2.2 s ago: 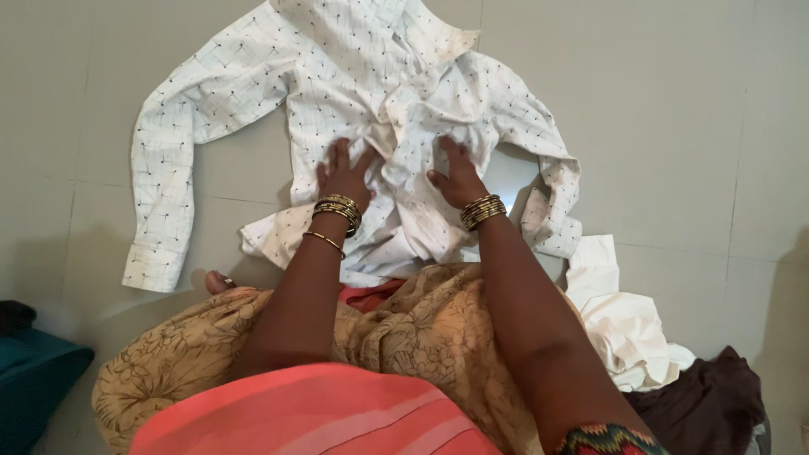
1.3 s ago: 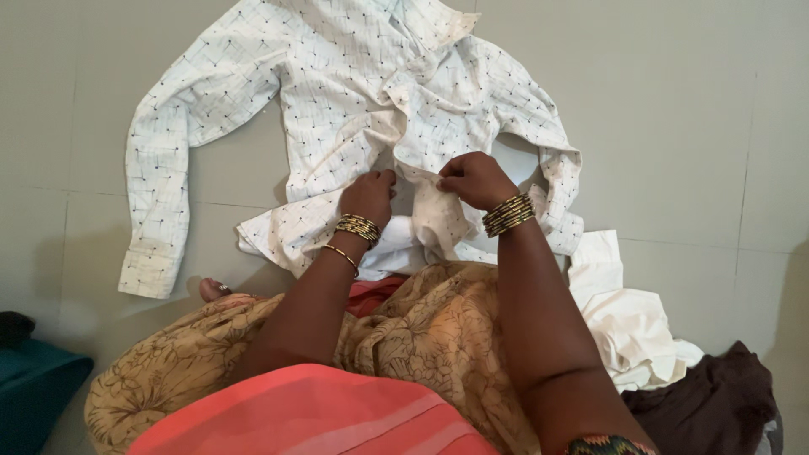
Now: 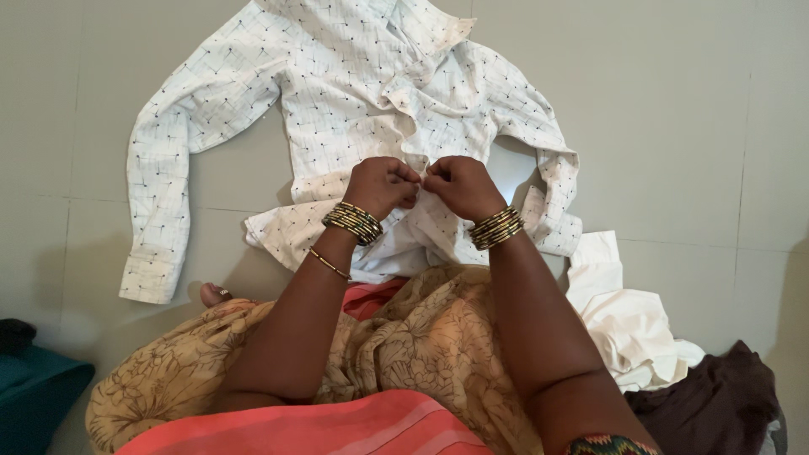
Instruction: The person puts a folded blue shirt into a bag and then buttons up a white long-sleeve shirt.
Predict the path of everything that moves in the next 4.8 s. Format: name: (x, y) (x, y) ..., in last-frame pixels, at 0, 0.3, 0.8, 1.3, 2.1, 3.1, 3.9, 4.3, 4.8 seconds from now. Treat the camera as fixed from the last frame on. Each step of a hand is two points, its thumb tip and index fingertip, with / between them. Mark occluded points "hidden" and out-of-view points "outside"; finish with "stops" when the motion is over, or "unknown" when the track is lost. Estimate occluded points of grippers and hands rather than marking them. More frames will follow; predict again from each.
white patterned long-sleeve shirt: (379, 129) (380, 129) (380, 131) (377, 128) (377, 125) (380, 133) (383, 143) (367, 139) (357, 147)
left hand: (414, 187)/(416, 182) (412, 185)/(414, 179) (412, 183)/(413, 178) (402, 173)/(400, 163) (395, 163)/(374, 146) (385, 209)/(381, 204) (372, 202)/(366, 197) (380, 209)/(380, 203) (385, 206)/(386, 202)
right hand: (427, 181)/(433, 178) (429, 180)/(428, 186) (425, 181)/(423, 183) (403, 184)/(412, 181) (410, 171)/(410, 172) (434, 218)/(442, 198) (414, 211)/(421, 207) (406, 211)/(405, 211) (396, 203)/(403, 198)

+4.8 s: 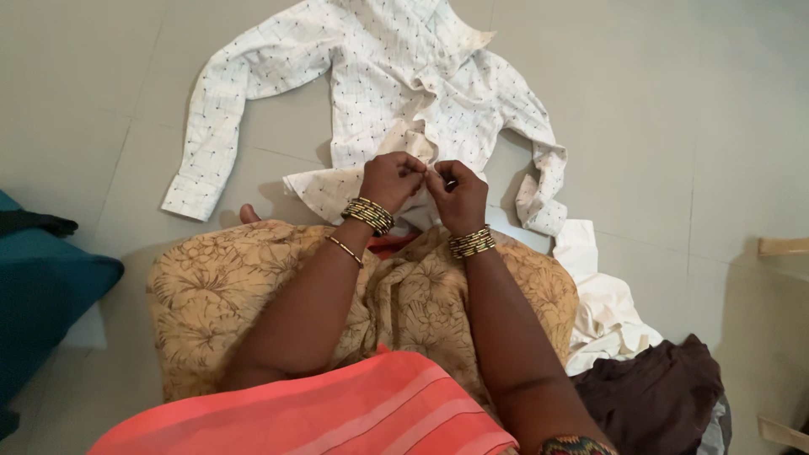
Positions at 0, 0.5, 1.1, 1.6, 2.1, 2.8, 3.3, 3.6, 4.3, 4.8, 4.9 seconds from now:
left hand: (420, 174)/(420, 171) (416, 172)/(415, 168) (416, 175)/(416, 168) (415, 170)/(418, 162) (403, 151)/(399, 148) (404, 150)/(401, 148) (411, 153)/(410, 155) (414, 160)/(418, 155) (410, 169)/(409, 152) stops

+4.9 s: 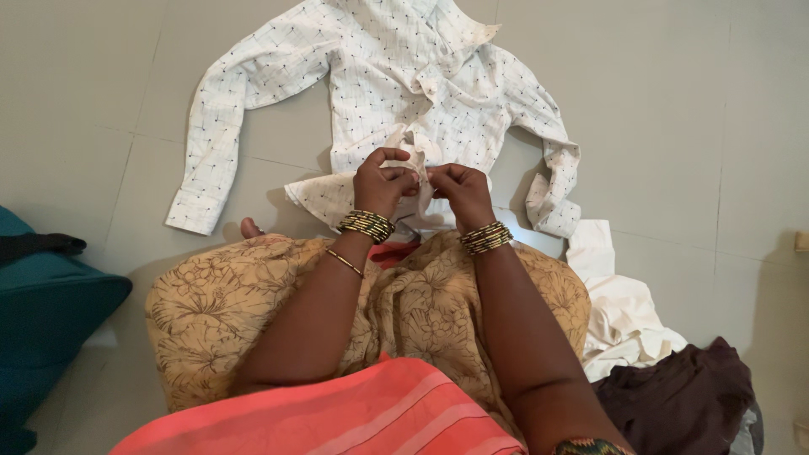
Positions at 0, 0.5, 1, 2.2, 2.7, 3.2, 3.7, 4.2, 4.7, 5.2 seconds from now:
white patterned long-sleeve shirt: (406, 115) (404, 113) (405, 114) (401, 113) (403, 113) (403, 116) (404, 113) (403, 112) (418, 130) (396, 132)
left hand: (415, 175)/(407, 158) (412, 176)/(403, 161) (407, 174)/(401, 160) (410, 174)/(395, 165) (408, 176)/(390, 154) (401, 180)/(385, 161) (401, 178)/(385, 164) (408, 180)/(392, 166) (376, 199)/(381, 180) (257, 138)/(242, 132)
right hand: (434, 174)/(428, 174) (416, 183)/(420, 180) (421, 183)/(419, 178) (413, 185)/(421, 179) (413, 186)/(420, 180) (412, 186)/(415, 179) (413, 183)/(412, 179) (420, 179)/(418, 180) (442, 177)/(449, 167) (421, 208)/(416, 187)

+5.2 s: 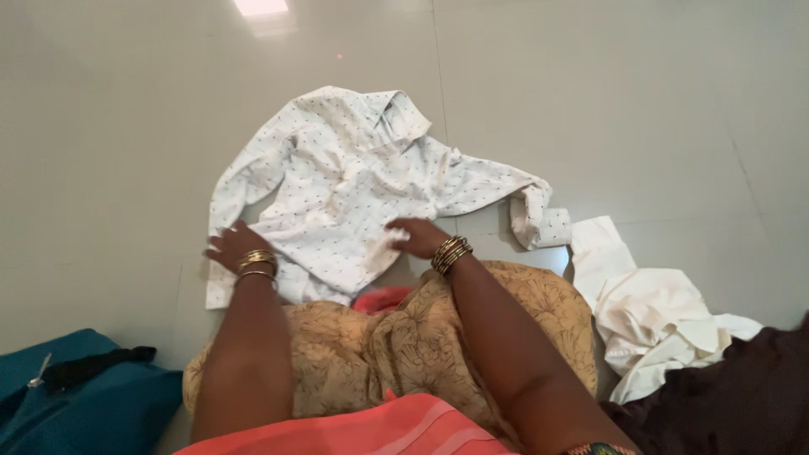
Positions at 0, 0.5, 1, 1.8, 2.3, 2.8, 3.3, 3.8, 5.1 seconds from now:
white patterned long-sleeve shirt: (360, 196) (356, 196) (384, 183) (375, 196) (378, 199) (372, 200) (369, 205) (357, 218) (365, 225)
left hand: (257, 233)/(246, 233) (355, 236)/(332, 220) (397, 126)/(382, 113) (377, 154)/(353, 144) (374, 146)/(351, 140) (356, 150)/(354, 157) (309, 189)/(308, 187) (295, 182)/(290, 196) (305, 191)/(316, 181)
right hand: (391, 251)/(386, 235) (407, 242)/(417, 223) (392, 243)/(398, 220) (383, 213)/(388, 193) (387, 202)/(392, 186) (410, 167)/(452, 158) (433, 160)/(437, 151) (442, 167)/(442, 165) (469, 157)/(464, 151)

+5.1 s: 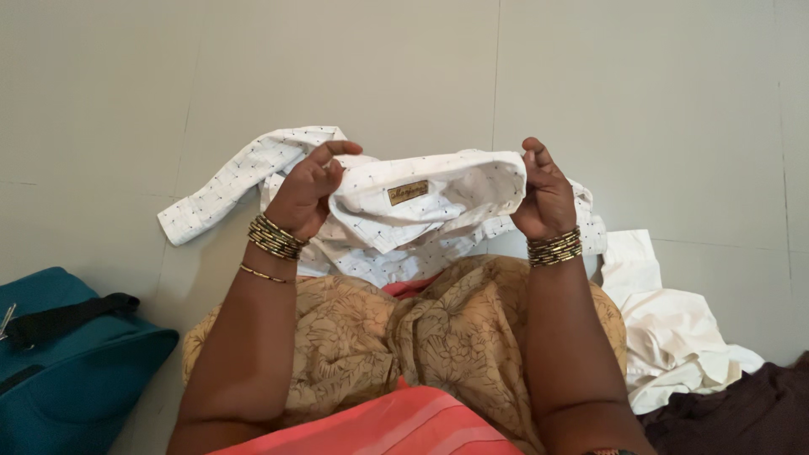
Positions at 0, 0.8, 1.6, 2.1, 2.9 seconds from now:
white patterned long-sleeve shirt: (402, 212) (404, 211) (400, 213) (412, 213) (368, 201)
left hand: (343, 167)/(354, 155) (369, 168)/(351, 160) (372, 173)/(366, 167) (396, 197)/(411, 189) (294, 170)/(275, 157)
right hand: (530, 153)/(526, 145) (508, 160)/(505, 152) (469, 177)/(486, 152) (464, 183)/(471, 178) (472, 182)/(479, 135)

